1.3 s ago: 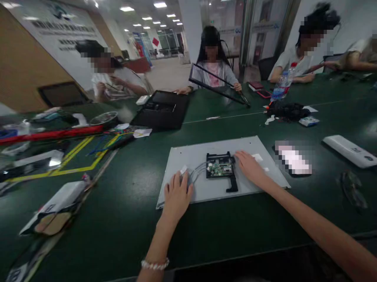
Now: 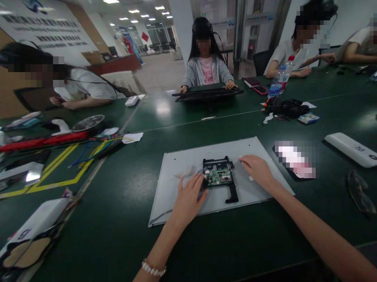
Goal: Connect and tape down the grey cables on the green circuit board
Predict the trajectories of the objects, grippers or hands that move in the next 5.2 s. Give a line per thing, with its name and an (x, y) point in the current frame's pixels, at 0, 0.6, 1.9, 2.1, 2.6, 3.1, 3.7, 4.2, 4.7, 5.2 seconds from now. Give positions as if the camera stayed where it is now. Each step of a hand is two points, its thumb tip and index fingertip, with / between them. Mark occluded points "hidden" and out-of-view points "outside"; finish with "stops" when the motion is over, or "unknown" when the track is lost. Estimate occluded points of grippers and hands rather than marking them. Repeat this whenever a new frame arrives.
long white tape strip: (186, 172) (186, 172) (186, 172) (186, 172) (186, 172) (186, 172) (183, 174) (180, 170) (184, 172) (187, 190)
grey cable bundle: (165, 213) (166, 212) (182, 206) stops
left hand: (205, 191)/(205, 177) (205, 191)/(209, 179) (225, 188)/(218, 170) (225, 187)/(218, 170) (224, 188)/(218, 170) (210, 178)/(204, 165) (177, 177)/(173, 175) (176, 171)/(172, 166) (179, 175)/(183, 168) (178, 186)/(182, 183)
right hand: (245, 162)/(239, 161) (245, 162)/(239, 159) (224, 162)/(219, 162) (223, 162)/(219, 162) (223, 160)/(219, 162) (223, 161)/(219, 162) (225, 159)/(220, 161) (226, 158)/(222, 159) (221, 180)/(213, 173) (218, 193)/(207, 185)

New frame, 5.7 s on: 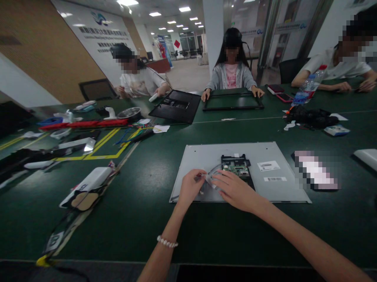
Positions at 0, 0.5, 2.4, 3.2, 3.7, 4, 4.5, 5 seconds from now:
long white tape strip: (208, 179) (208, 177) (212, 178) (211, 178) (211, 178) (211, 178) (197, 167) (192, 168)
small white tape piece: (236, 155) (236, 155) (236, 155) (236, 155) (238, 155) (238, 155) (237, 155) (212, 153)
left hand: (203, 177)/(207, 175) (204, 178)/(207, 176) (215, 182)/(210, 170) (217, 182)/(211, 170) (211, 180)/(207, 167) (211, 178)/(209, 170) (202, 178)/(208, 175) (193, 178)/(199, 177)
right hand: (221, 192)/(210, 183) (217, 197)/(211, 189) (302, 165)/(316, 149) (258, 168)/(255, 155) (238, 156)/(235, 156) (238, 156)/(236, 158) (239, 154)/(237, 156) (213, 155)/(212, 153)

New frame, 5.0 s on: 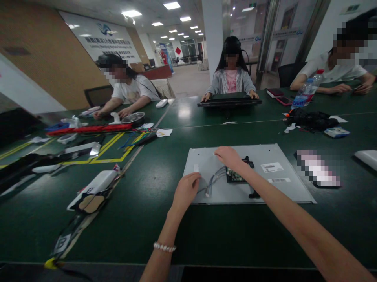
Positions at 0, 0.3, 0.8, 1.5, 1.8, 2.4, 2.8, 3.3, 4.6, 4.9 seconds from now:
small white tape piece: (216, 155) (213, 158) (214, 156) (214, 156) (214, 156) (214, 156) (215, 155) (216, 154) (240, 155) (239, 156)
grey cable bundle: (213, 180) (213, 180) (213, 180) (213, 180) (225, 173) (218, 179) stops
left hand: (197, 179)/(203, 178) (198, 179)/(201, 174) (196, 178)/(191, 168) (210, 174)/(208, 163) (228, 184)/(227, 164) (231, 180)/(230, 163) (218, 163)/(220, 155) (215, 156)/(215, 159) (239, 156)/(238, 158) (216, 154)/(219, 149)
right hand: (216, 157)/(216, 155) (219, 160)/(214, 157) (261, 166)/(259, 156) (265, 169)/(265, 158) (265, 169)/(264, 157) (264, 167)/(263, 155) (247, 177)/(244, 154) (246, 176)/(244, 154) (246, 176)/(248, 151) (248, 177)/(249, 152)

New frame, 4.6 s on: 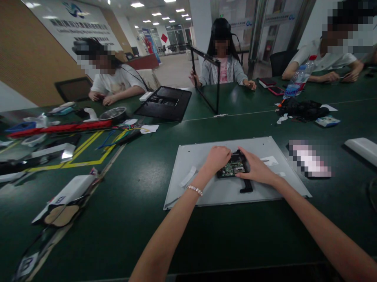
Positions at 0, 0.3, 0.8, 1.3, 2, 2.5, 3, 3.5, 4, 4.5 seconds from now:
long white tape strip: (188, 176) (187, 179) (186, 184) (200, 182) (204, 182) (205, 180) (200, 178) (205, 181) stops
grey cable bundle: (173, 202) (173, 202) (173, 202) (173, 202) (208, 174) (207, 172) (207, 171) (208, 172) (209, 174) (200, 177)
left hand: (230, 153)/(229, 155) (204, 153)/(208, 147) (191, 177)/(195, 174) (196, 175)/(197, 177) (200, 183)/(204, 181) (205, 187)/(209, 184) (203, 185)/(206, 183) (207, 185)/(205, 176) (209, 187)/(204, 175) (209, 186)/(208, 179)
right hand: (237, 175)/(239, 148) (240, 176)/(240, 149) (241, 173)/(241, 151) (240, 173)/(235, 155) (213, 204)/(205, 193) (212, 203)/(204, 193) (211, 205)/(203, 191) (214, 206)/(208, 192) (217, 203)/(212, 199) (253, 162)/(250, 151)

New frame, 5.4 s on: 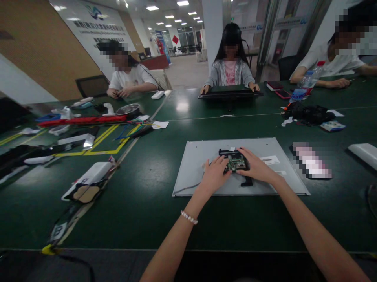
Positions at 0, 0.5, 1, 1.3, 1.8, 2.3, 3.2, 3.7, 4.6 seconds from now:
long white tape strip: (205, 167) (209, 173) (201, 170) (195, 164) stops
small white tape piece: (233, 149) (233, 149) (230, 148) (230, 148) (230, 148) (229, 147) (216, 145) stops
left hand: (230, 171)/(230, 161) (200, 164)/(198, 154) (192, 165)/(198, 163) (187, 162)/(192, 157) (191, 160)/(192, 152) (228, 172)/(229, 159) (233, 174)/(232, 161) (232, 173)/(233, 162) (189, 171)/(184, 162)
right hand: (239, 172)/(237, 149) (237, 165)/(236, 147) (235, 149)/(233, 152) (232, 150)/(231, 149) (231, 150)/(230, 149) (231, 146)/(229, 148) (214, 141)/(215, 140) (247, 147)/(243, 143) (266, 168)/(266, 157)

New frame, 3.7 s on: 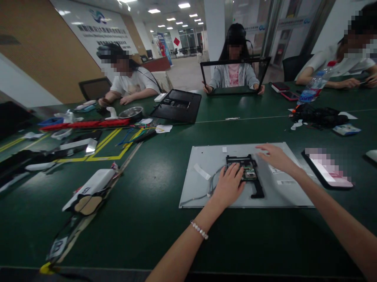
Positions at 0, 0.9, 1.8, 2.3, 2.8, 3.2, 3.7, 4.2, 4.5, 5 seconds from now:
small white tape piece: (224, 150) (224, 150) (224, 150) (224, 150) (227, 149) (235, 148) (240, 153) hidden hidden hidden
left hand: (244, 182)/(244, 169) (197, 180)/(191, 169) (216, 180)/(219, 166) (218, 171)/(221, 159) (227, 151)/(228, 151) (235, 150)/(236, 150) (237, 156)/(236, 158) (238, 157)/(237, 158) (239, 157)/(237, 158) (238, 156)/(239, 156)
right hand: (258, 153)/(254, 148) (280, 176)/(279, 163) (252, 183)/(247, 155) (254, 181)/(251, 155) (253, 180)/(250, 155) (253, 179)/(252, 153) (253, 178)/(253, 152) stops

